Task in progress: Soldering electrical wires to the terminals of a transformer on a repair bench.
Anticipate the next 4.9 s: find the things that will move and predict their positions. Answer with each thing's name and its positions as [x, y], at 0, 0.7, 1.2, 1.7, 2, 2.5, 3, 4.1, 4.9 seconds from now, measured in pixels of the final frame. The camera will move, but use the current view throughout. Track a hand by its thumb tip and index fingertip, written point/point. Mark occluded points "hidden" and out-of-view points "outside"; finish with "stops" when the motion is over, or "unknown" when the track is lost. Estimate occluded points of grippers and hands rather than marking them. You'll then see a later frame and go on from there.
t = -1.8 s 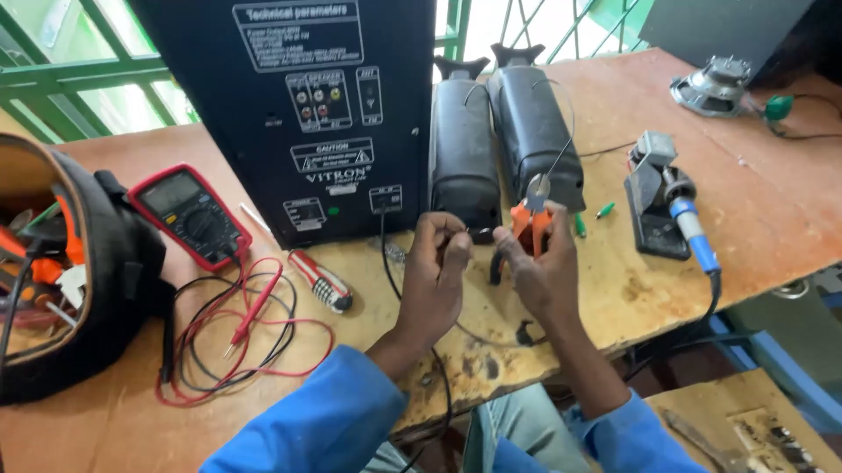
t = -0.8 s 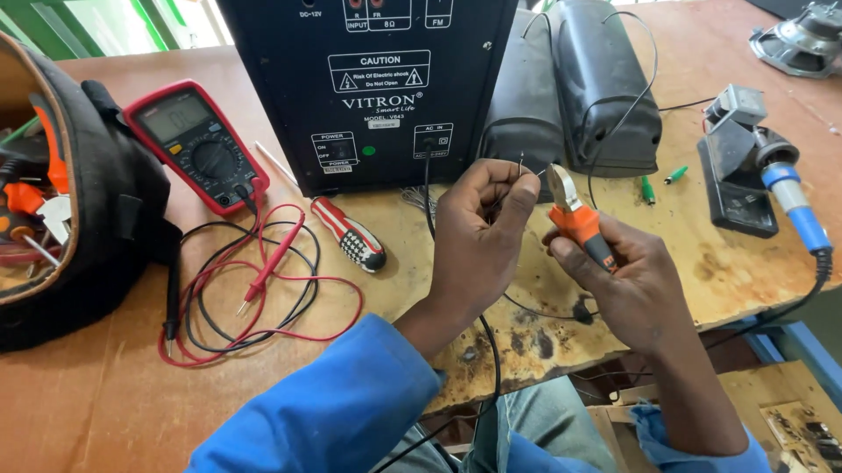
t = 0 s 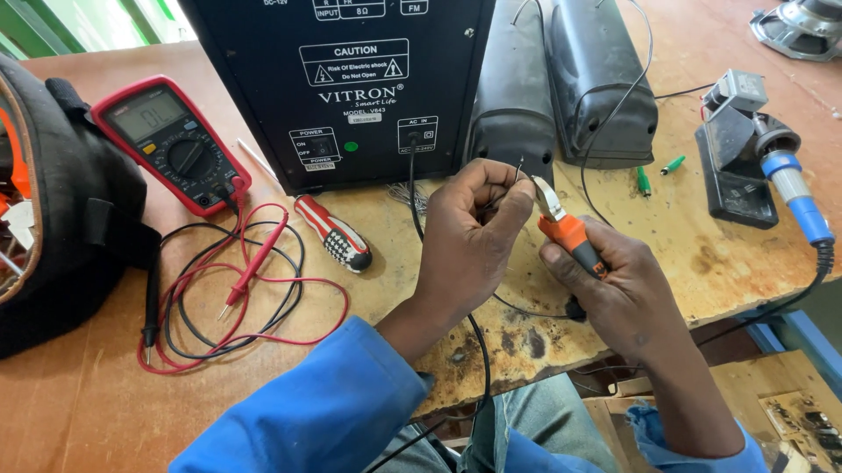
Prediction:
orange-handled cutting pliers: [566, 230] [590, 226] [588, 234] [588, 241] [590, 243] [595, 249] [662, 212] [569, 165] [572, 170]
thin black speaker wire: [518, 173] [534, 191] [536, 201] [538, 206] [538, 207] [540, 213] [538, 211] [542, 227] [507, 186]
left hand: [530, 184]/[530, 198] [538, 191]/[552, 212] [542, 209]/[547, 239] [546, 214]/[534, 247] [542, 216]/[529, 249] [544, 217]/[530, 251] [541, 210]/[544, 239] [549, 223]/[541, 219] [496, 194]/[510, 189]
right hand: [545, 251]/[548, 263] [571, 249]/[562, 241] [569, 253]/[586, 273] [571, 260]/[578, 272] [573, 263]/[584, 278] [574, 271]/[602, 295] [657, 236]/[632, 236] [565, 181]/[587, 197] [520, 219]/[522, 212]

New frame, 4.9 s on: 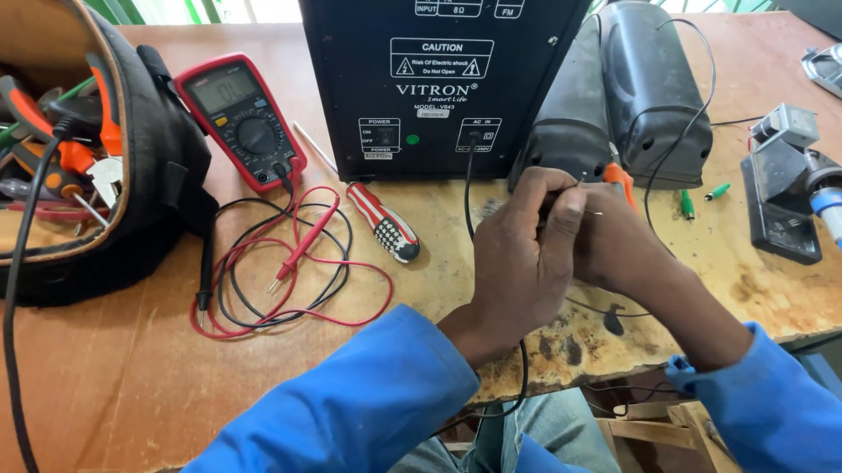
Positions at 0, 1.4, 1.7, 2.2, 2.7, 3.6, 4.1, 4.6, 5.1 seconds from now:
thin black speaker wire: [579, 191] [589, 224] [586, 239] [615, 240] [596, 208] [604, 201] [598, 225] [580, 207] [588, 198]
tangled bundle of solder wire: hidden [608, 245] [613, 252] [624, 254] [630, 248] [639, 246] [627, 260] [623, 246] [628, 250]
left hand: [572, 197]/[577, 195] [597, 216]/[588, 233] [598, 249]/[586, 250] [599, 227]/[608, 229] [615, 258]/[626, 218] [623, 258]/[639, 217] [616, 238]/[627, 201] [621, 242]/[622, 193] [623, 273]/[641, 214]
right hand: [570, 226]/[573, 220] [632, 265]/[599, 265] [617, 240]/[604, 238] [620, 228]/[609, 246] [632, 223]/[617, 234] [638, 229]/[620, 240] [609, 251]/[634, 254] [605, 268]/[616, 260] [638, 248]/[627, 260]

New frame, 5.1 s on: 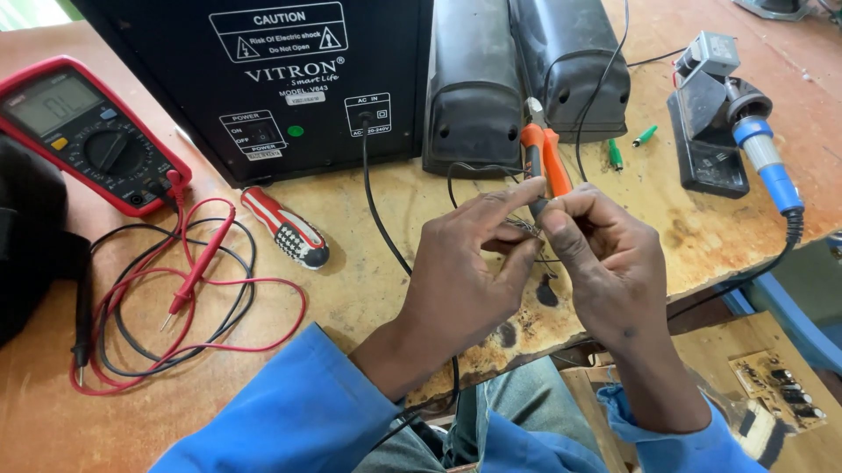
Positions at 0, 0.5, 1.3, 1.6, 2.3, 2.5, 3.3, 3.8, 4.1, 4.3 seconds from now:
blue-handled soldering iron: [764, 155] [764, 155] [764, 155] [764, 155] [764, 155] [764, 155] [789, 113] [790, 112] [802, 121] [765, 170]
left hand: [534, 247]/[544, 180] [537, 248]/[547, 182] [537, 247]/[548, 189] [540, 235]/[550, 192] [541, 234]/[546, 188] [554, 235]/[555, 187] [549, 239]/[554, 188] [544, 239]/[551, 192] stops
right hand: [548, 217]/[542, 231] [541, 236]/[539, 243] [552, 224]/[550, 229] [551, 225]/[550, 229] [659, 210]/[657, 172] [796, 173]/[730, 188] [799, 105]/[792, 109] [795, 105]/[777, 121] [824, 143]/[805, 134] [825, 186]/[778, 188]

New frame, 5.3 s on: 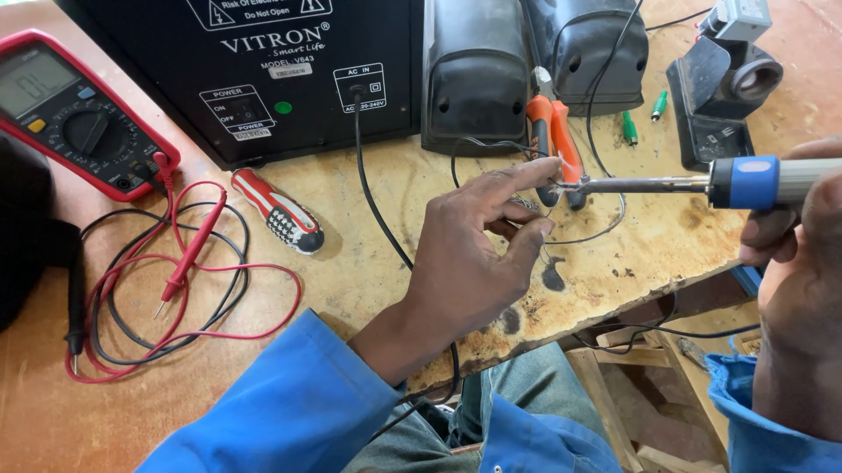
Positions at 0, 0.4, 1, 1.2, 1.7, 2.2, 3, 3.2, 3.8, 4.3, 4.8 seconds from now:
blue-handled soldering iron: [739, 183] [744, 182] [750, 182] [757, 182] [759, 183] [757, 184] [762, 184] [755, 185] [776, 184] [773, 182] [778, 176]
right hand: [831, 179]/[788, 160] [836, 178]/[791, 159] [837, 181]/[797, 160] outside/[802, 161] outside/[802, 159] [838, 185]/[803, 157] outside/[808, 166] [839, 188]/[794, 166] [832, 215]/[790, 234] [832, 219]/[792, 226] [821, 211]/[791, 234]

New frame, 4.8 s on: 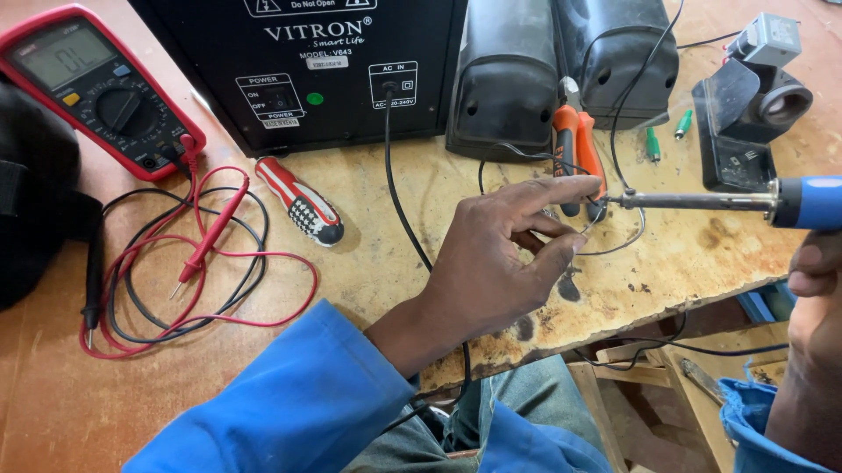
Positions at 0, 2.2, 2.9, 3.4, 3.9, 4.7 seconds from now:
blue-handled soldering iron: [800, 202] hidden [715, 196] [702, 192] [755, 228] [772, 316]
thin black speaker wire: [518, 152] [531, 154] [533, 165] stops
tangled bundle of solder wire: [549, 214] [561, 216] [514, 202] [512, 202] [506, 201] [501, 201]
left hand: [574, 240]/[595, 181] [598, 250]/[608, 192] [585, 262]/[604, 201] [587, 257]/[608, 199] [585, 252]/[605, 194] [577, 255]/[596, 193]

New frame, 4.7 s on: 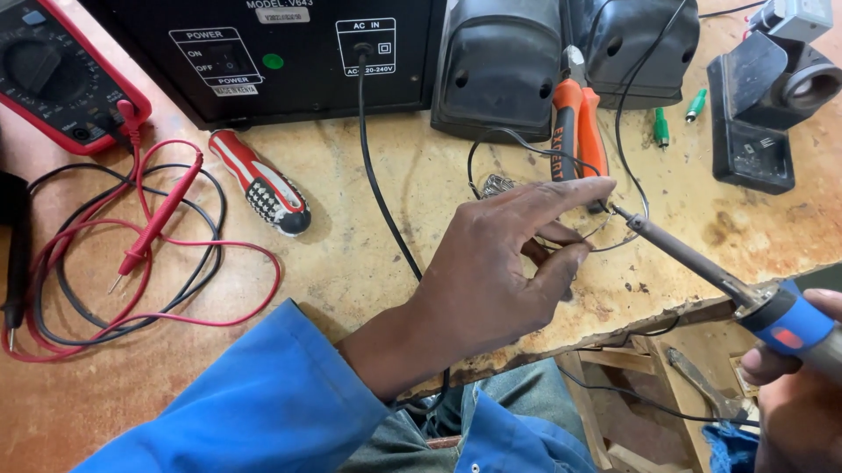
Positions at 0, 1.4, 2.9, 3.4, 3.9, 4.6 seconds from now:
blue-handled soldering iron: [781, 318] [799, 312] [813, 268] [780, 245] [767, 244] [792, 255]
left hand: [580, 252]/[608, 182] [580, 248]/[606, 181] [582, 249]/[611, 188] [573, 256]/[607, 199] [579, 259]/[612, 207] [579, 260]/[615, 208]
right hand: [836, 365]/[808, 294] [830, 345]/[789, 322] outside/[832, 310] [763, 232]/[782, 222] [835, 227]/[785, 226] [837, 246]/[815, 247]

